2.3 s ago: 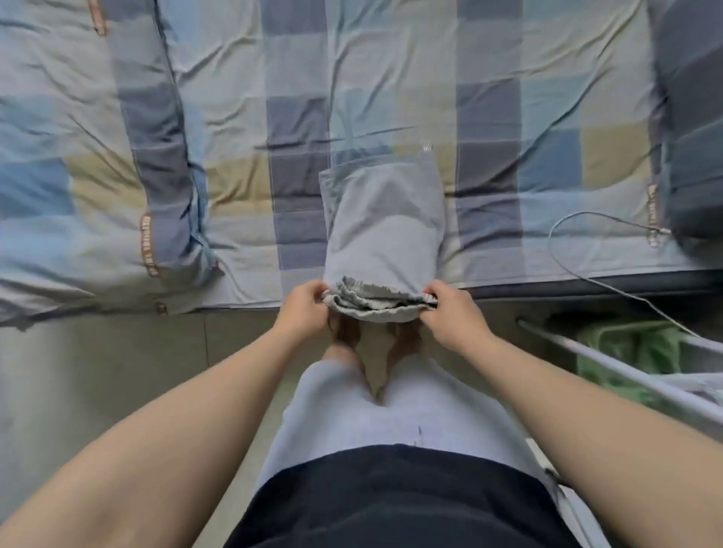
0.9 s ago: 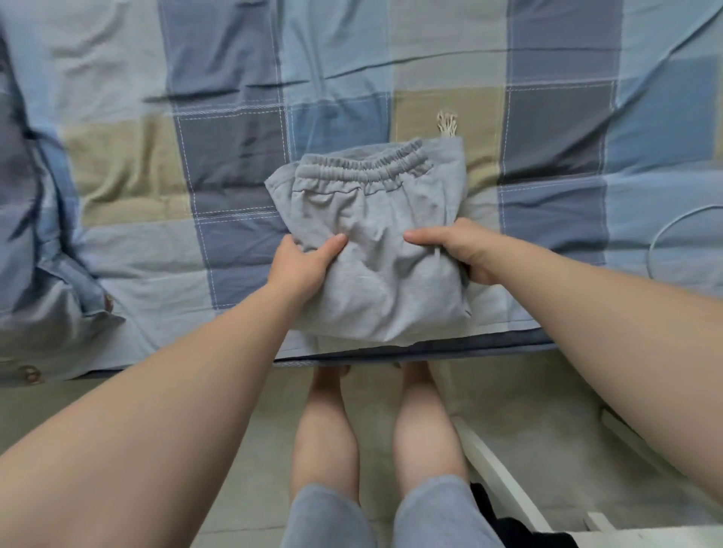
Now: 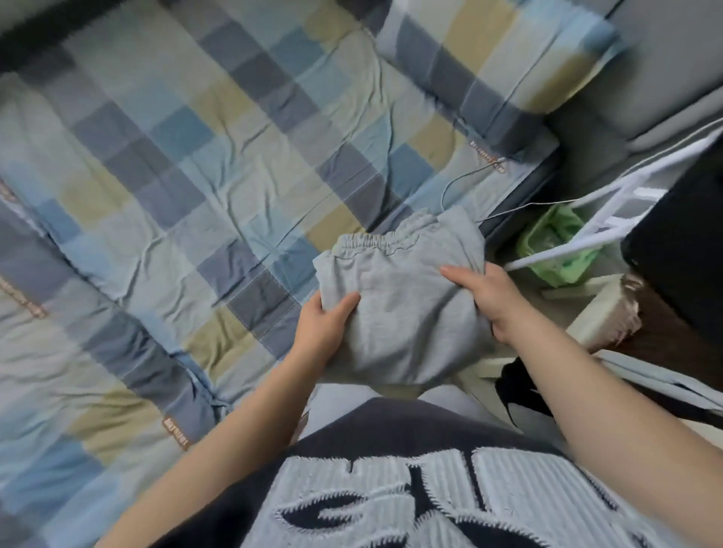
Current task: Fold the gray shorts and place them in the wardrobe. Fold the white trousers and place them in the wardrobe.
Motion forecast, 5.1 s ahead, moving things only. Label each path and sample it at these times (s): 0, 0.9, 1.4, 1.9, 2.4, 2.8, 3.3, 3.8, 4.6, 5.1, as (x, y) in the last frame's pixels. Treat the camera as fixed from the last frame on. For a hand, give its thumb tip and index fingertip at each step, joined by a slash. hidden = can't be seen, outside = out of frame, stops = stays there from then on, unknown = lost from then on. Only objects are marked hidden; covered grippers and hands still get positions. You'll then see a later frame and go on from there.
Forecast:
gray shorts: (404, 303) outside outside outside outside outside outside outside stops
left hand: (356, 291)/(347, 290) outside outside outside outside outside outside outside outside outside
right hand: (440, 273)/(438, 269) outside outside outside outside outside outside outside outside outside

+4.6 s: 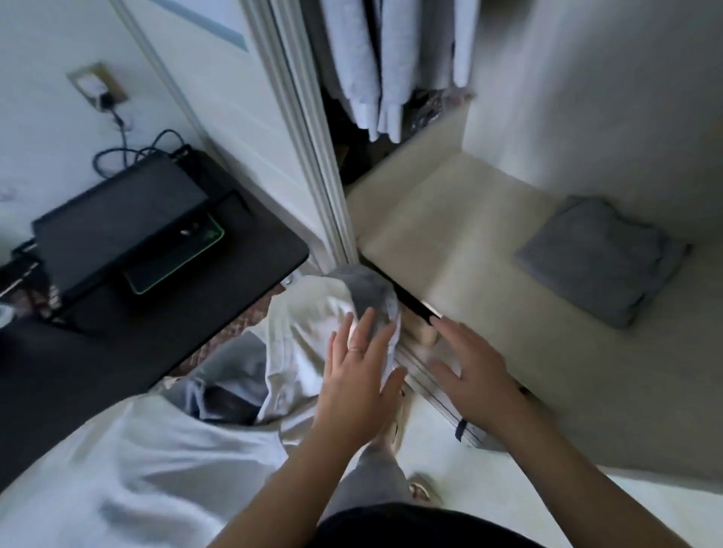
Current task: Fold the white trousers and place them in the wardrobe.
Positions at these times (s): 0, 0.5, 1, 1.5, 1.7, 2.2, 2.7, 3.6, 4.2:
white trousers: (243, 418) (243, 418) (219, 478) outside outside hidden hidden hidden hidden
left hand: (403, 364)/(393, 324) (296, 366)/(275, 345) (282, 345)/(282, 338) outside outside unknown
right hand: (430, 354)/(427, 315) (325, 365)/(330, 313) (318, 358)/(323, 290) outside outside unknown

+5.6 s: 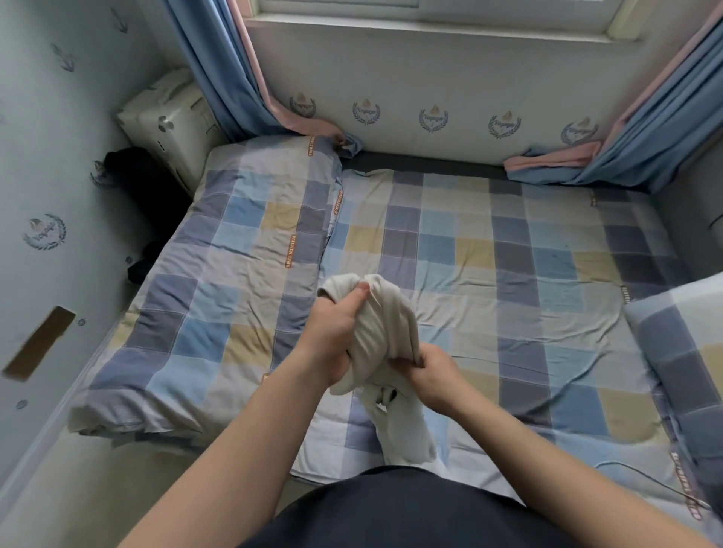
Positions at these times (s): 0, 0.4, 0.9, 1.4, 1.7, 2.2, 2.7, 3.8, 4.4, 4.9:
white trousers: (382, 356) (406, 362) (375, 370) (394, 358) (423, 387) (387, 411) (405, 395) (412, 367) (408, 383) (406, 363)
left hand: (365, 282)/(371, 288) (404, 353)/(396, 342) (365, 320)/(377, 322) (350, 279)/(364, 286) (430, 373)/(408, 314) (360, 305)/(377, 315) (344, 306)/(339, 313) (277, 306)/(291, 299) (269, 345)/(273, 343) (293, 306)/(293, 302)
right hand: (388, 360)/(387, 362) (415, 287)/(409, 299) (380, 408)/(409, 342) (404, 334)/(398, 338) (425, 291)/(415, 297) (395, 381)/(402, 357) (454, 336)/(445, 345) (549, 319)/(538, 318) (552, 347)/(543, 352) (519, 324)/(515, 319)

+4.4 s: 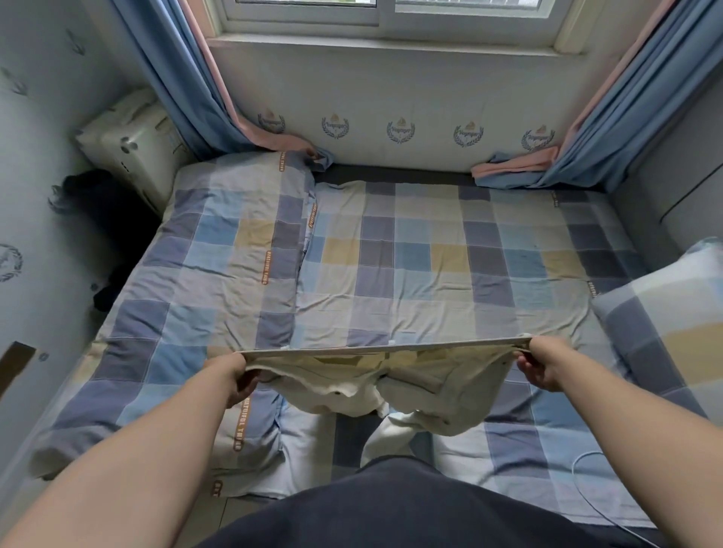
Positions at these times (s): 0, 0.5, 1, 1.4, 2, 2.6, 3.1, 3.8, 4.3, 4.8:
white trousers: (390, 393) (387, 374) (379, 320) (394, 146) outside outside outside hidden hidden hidden
left hand: (246, 367)/(250, 364) (269, 324)/(269, 320) (228, 194)/(228, 203) outside unknown
right hand: (526, 346)/(517, 352) (492, 326)/(488, 321) (530, 203)/(522, 199) outside unknown

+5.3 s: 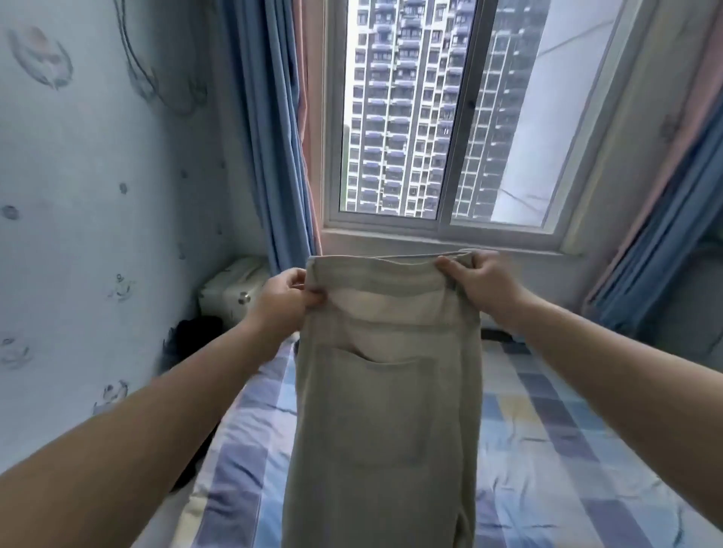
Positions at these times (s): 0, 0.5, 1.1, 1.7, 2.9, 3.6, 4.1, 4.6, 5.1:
white trousers: (384, 435) (338, 494) (331, 529) (331, 529) outside outside outside outside outside
left hand: (320, 299)/(321, 288) (306, 391)/(307, 391) (325, 437)/(315, 426) outside outside outside outside outside outside
right hand: (435, 263)/(454, 282) (364, 363)/(373, 376) (354, 433)/(360, 421) outside/(374, 542) outside outside outside outside outside

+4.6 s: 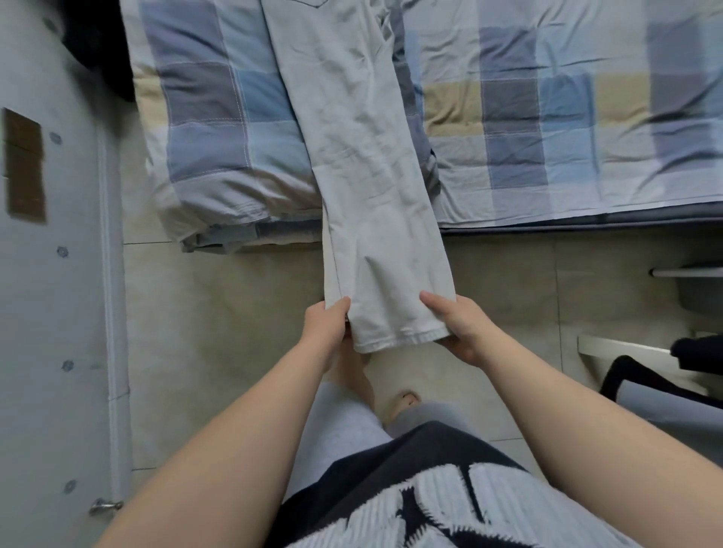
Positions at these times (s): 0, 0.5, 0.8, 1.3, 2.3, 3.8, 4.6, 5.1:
white trousers: (361, 158) (357, 208) (367, 272) (361, 224) (354, 167) (341, 163) (349, 183) (345, 145)
left hand: (350, 305)/(355, 306) (341, 428)/(351, 437) (347, 537)/(354, 544) (343, 423)/(347, 435) outside (339, 203)/(325, 214) (318, 207)/(317, 217) (267, 19)/(283, 37)
right hand: (418, 298)/(416, 299) (459, 418)/(451, 416) (469, 534)/(463, 529) (475, 417)/(471, 414) outside (383, 197)/(394, 204) (393, 181)/(397, 193) (382, 20)/(375, 27)

